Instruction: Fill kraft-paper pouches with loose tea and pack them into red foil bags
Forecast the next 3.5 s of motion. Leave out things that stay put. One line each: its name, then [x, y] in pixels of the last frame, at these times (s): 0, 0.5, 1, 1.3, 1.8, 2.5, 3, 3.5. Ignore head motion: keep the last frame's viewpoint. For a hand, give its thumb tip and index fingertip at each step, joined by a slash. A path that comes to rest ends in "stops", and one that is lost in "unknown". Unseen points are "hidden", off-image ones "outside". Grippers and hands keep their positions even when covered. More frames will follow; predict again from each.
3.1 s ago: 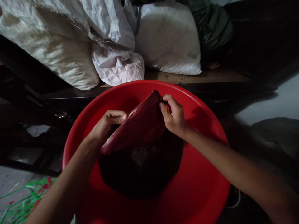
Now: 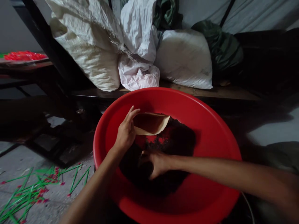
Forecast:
red kraft-lined tea pouch: [149, 124] [147, 115] [145, 108] [145, 111] [152, 115] [143, 117] [147, 112] [148, 110]
dark loose tea leaves: [152, 162] [145, 116] [153, 157] [153, 157] [152, 165] [154, 112] [155, 162] [155, 162]
right hand: [150, 181]/[138, 166] [149, 118]/[140, 111] [182, 123]/[179, 122] [170, 140]/[170, 134] [151, 179]/[146, 159] [148, 121]/[145, 110] [170, 101]/[164, 99] [156, 137]/[155, 129]

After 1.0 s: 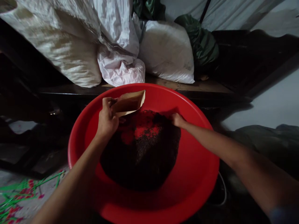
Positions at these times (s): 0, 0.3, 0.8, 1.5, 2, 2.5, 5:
red kraft-lined tea pouch: [128, 104] [128, 107] [135, 111] [126, 114] [130, 108] [131, 105] [135, 111]
dark loose tea leaves: [140, 152] [140, 152] [139, 162] [138, 108] [143, 158] [143, 158] [148, 173]
left hand: [118, 113]/[116, 100] [115, 119]/[114, 103] [121, 120]/[124, 105] [126, 117]/[126, 106] [114, 117]/[117, 102] [114, 115]/[119, 103] [118, 115]/[122, 106]
right hand: [168, 116]/[165, 116] [157, 135]/[158, 129] [139, 175]/[133, 157] [129, 118]/[126, 106] [153, 95]/[148, 93] [144, 133]/[142, 125] [148, 154]/[149, 159]

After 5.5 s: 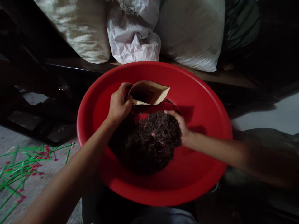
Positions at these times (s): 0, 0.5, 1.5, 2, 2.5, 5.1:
red kraft-lined tea pouch: [147, 93] [147, 89] [145, 85] [137, 79] hidden [136, 80]
dark loose tea leaves: [157, 133] [166, 89] [141, 148] [141, 148] [141, 148] hidden
left hand: [129, 97]/[134, 87] [137, 95]/[138, 85] [129, 85]/[132, 82] [121, 77]/[123, 84] unknown

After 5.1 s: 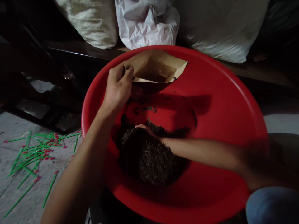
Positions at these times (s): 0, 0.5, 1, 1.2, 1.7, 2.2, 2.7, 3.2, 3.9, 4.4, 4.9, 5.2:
red kraft-lined tea pouch: [154, 68] [158, 68] [157, 71] [162, 71] [161, 75] [164, 76] [164, 76] [152, 77] [164, 88] [164, 93] [165, 101] [168, 101]
dark loose tea leaves: hidden hidden hidden hidden [154, 154] [154, 154] [154, 151] [184, 58] [154, 152] [154, 152] [154, 152] [153, 149]
left hand: [138, 61]/[132, 78] [139, 64]/[133, 79] [149, 69]/[150, 74] [145, 68]/[147, 74] [144, 68]/[139, 82] [146, 71]/[138, 86] [147, 70]/[138, 85] [151, 72]/[150, 75] [125, 78]/[133, 84] [150, 138]/[141, 126] [154, 155]/[151, 135] [154, 156]/[157, 138]

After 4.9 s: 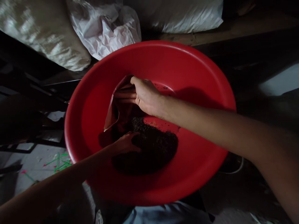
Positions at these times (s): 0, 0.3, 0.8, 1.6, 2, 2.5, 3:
red kraft-lined tea pouch: [118, 105] [118, 104] [118, 101] [121, 94] [118, 95] [109, 104] [108, 105]
dark loose tea leaves: [145, 148] [139, 145] [118, 153] [144, 147] stops
left hand: [141, 151]/[140, 133] [138, 152]/[142, 135] [126, 153]/[137, 132] [126, 100]/[130, 92] unknown
right hand: [127, 78]/[123, 79] [127, 79]/[126, 80] [126, 83]/[125, 84] [126, 82]/[127, 84] [128, 81]/[129, 82] [128, 82]/[131, 82] [123, 80]/[128, 82]

